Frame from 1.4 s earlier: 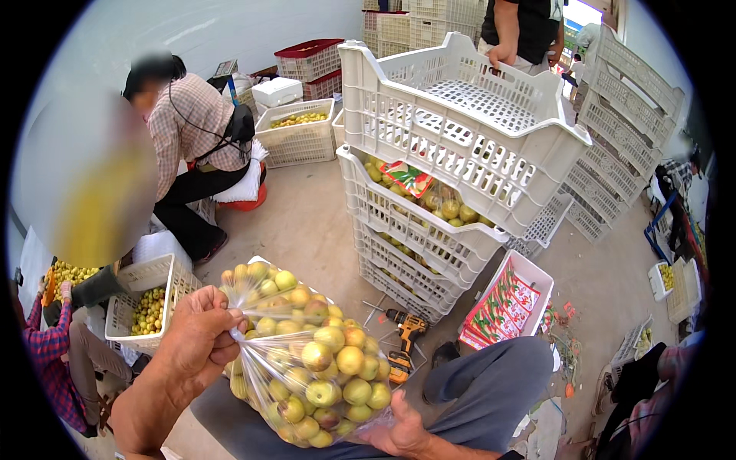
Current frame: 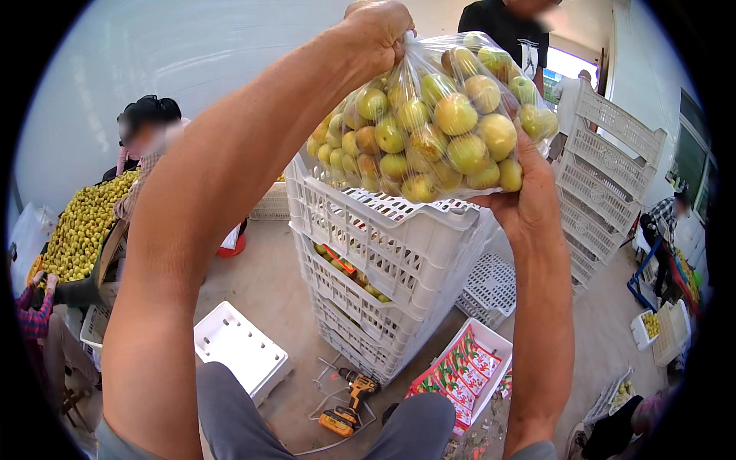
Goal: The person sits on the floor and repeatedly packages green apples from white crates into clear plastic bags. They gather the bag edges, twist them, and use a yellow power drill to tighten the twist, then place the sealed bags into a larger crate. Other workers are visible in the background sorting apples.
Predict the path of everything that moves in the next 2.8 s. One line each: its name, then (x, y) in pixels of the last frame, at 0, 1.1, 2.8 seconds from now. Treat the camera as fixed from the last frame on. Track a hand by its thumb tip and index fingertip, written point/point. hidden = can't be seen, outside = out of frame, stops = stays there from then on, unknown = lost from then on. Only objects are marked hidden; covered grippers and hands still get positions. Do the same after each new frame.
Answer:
clear plastic bag of green apples: (428, 121) (406, 193) (416, 164)
left hand: (408, 20)/(406, 21) (414, 138)/(413, 142) (218, 391)/(208, 400)
right hand: (513, 119)/(487, 119) (443, 145)/(445, 159) unknown

